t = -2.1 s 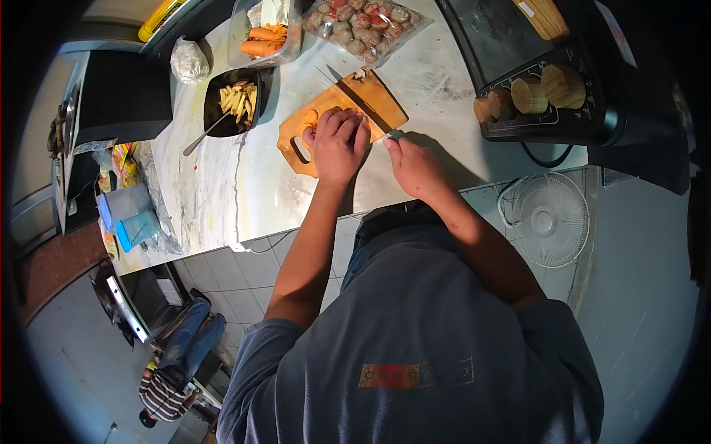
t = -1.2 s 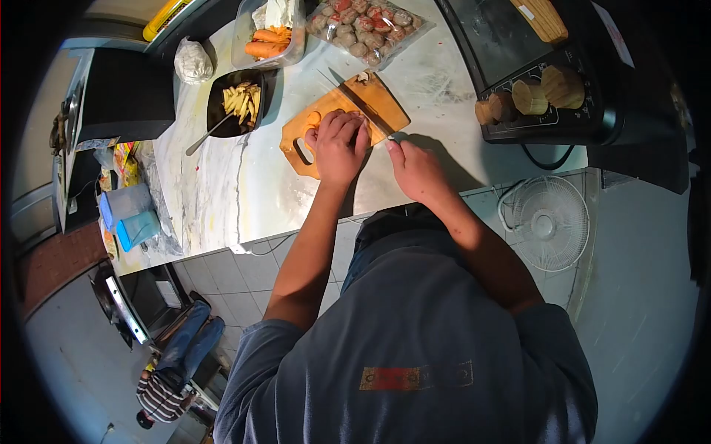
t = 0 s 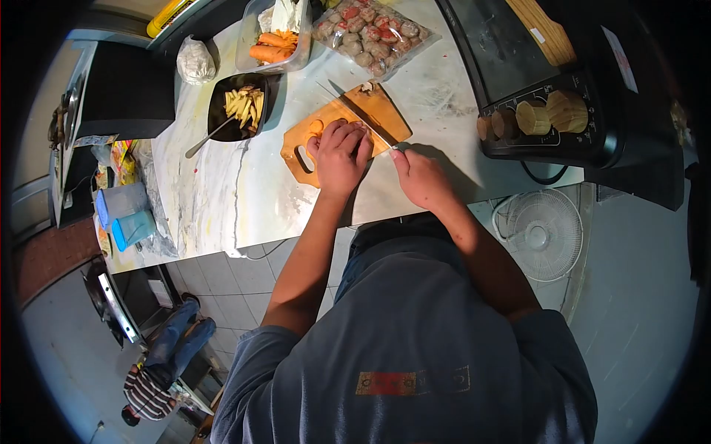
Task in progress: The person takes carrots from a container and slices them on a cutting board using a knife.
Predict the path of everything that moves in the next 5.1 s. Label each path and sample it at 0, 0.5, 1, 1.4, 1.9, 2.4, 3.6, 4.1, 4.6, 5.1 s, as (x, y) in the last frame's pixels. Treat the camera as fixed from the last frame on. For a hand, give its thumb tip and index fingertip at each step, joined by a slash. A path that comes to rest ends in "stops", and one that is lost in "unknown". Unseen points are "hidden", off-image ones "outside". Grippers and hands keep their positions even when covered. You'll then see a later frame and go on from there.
kitchen knife: (370, 124) (372, 124) (371, 124) (369, 126) (369, 125) (375, 124) (384, 118) (406, 121) (401, 119) (399, 119)
bunch of cut carrot pieces: (359, 124) (359, 124) (360, 125) (360, 124) (359, 125) (361, 126) (364, 117) (335, 89) (306, 64) (278, 42)
left hand: (367, 134)/(365, 129) (368, 133)/(365, 129) (367, 133)/(364, 129) (368, 134)/(363, 129) (368, 135)/(364, 128) (367, 134)/(364, 130) (365, 131)/(363, 116) (368, 125)/(367, 116) (364, 124)/(355, 116) (283, 47)/(272, 48)
right hand: (393, 149)/(404, 164) (395, 148)/(405, 164) (395, 148)/(406, 165) (393, 150)/(404, 166) (393, 148)/(405, 164) (398, 149)/(408, 164) (407, 146)/(416, 160) (424, 146)/(432, 161) (420, 145)/(430, 160) (417, 145)/(427, 161)

